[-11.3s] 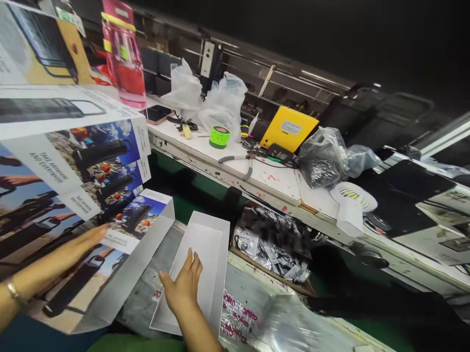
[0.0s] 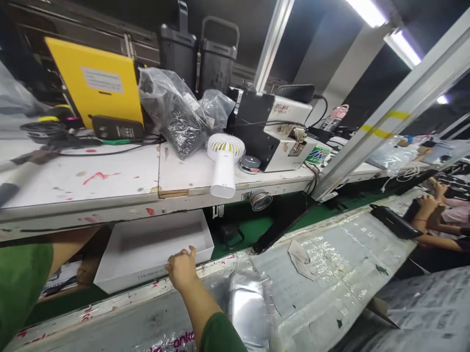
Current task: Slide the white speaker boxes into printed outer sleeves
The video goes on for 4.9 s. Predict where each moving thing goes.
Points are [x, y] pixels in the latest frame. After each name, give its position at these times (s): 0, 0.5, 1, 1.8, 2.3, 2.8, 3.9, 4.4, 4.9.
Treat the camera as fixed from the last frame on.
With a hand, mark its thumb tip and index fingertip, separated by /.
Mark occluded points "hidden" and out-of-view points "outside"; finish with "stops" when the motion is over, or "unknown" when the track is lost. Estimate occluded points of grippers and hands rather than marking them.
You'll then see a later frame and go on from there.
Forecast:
white speaker box tray: [154, 249] [146, 248] [146, 248] [146, 248] [139, 248] [137, 248] outside stops
small clear plastic bag: hidden [252, 321] [253, 321] outside hidden hidden hidden hidden hidden
right hand: [168, 267]/[167, 268] outside/[279, 337] outside/[272, 351] outside [157, 309]/[173, 276] [154, 279]/[154, 252] [43, 339]/[69, 283] unknown

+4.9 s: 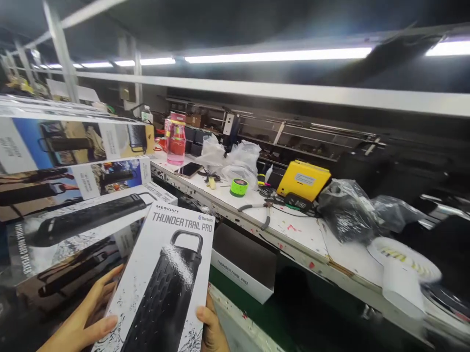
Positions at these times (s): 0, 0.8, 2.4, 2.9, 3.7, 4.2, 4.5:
printed speaker box sleeve: [163, 288] outside [127, 328] [155, 283] [147, 291] [135, 290] hidden
left hand: [120, 306]/[126, 268] [169, 345]/[181, 322] [154, 317]/[157, 269] [152, 291]/[163, 251] [158, 282]/[166, 262] [159, 284]/[165, 263] unknown
right hand: [201, 309]/[195, 273] outside outside/[204, 349] unknown

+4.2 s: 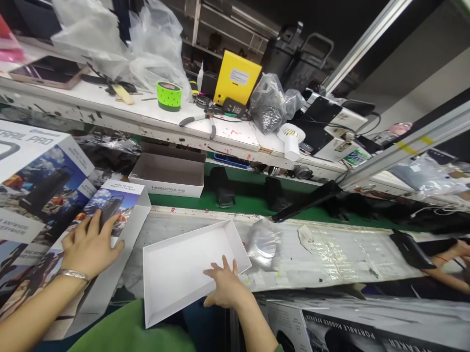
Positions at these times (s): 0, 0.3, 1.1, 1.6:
printed speaker box sleeve: [92, 254] hidden hidden [198, 217]
white speaker box tray: [192, 269] [184, 245] [197, 244] [197, 244]
small clear plastic bag: hidden hidden [269, 246] [288, 246]
right hand: [204, 300]/[202, 272] [202, 269]/[208, 257] [265, 265]/[278, 273] [277, 273]/[298, 269]

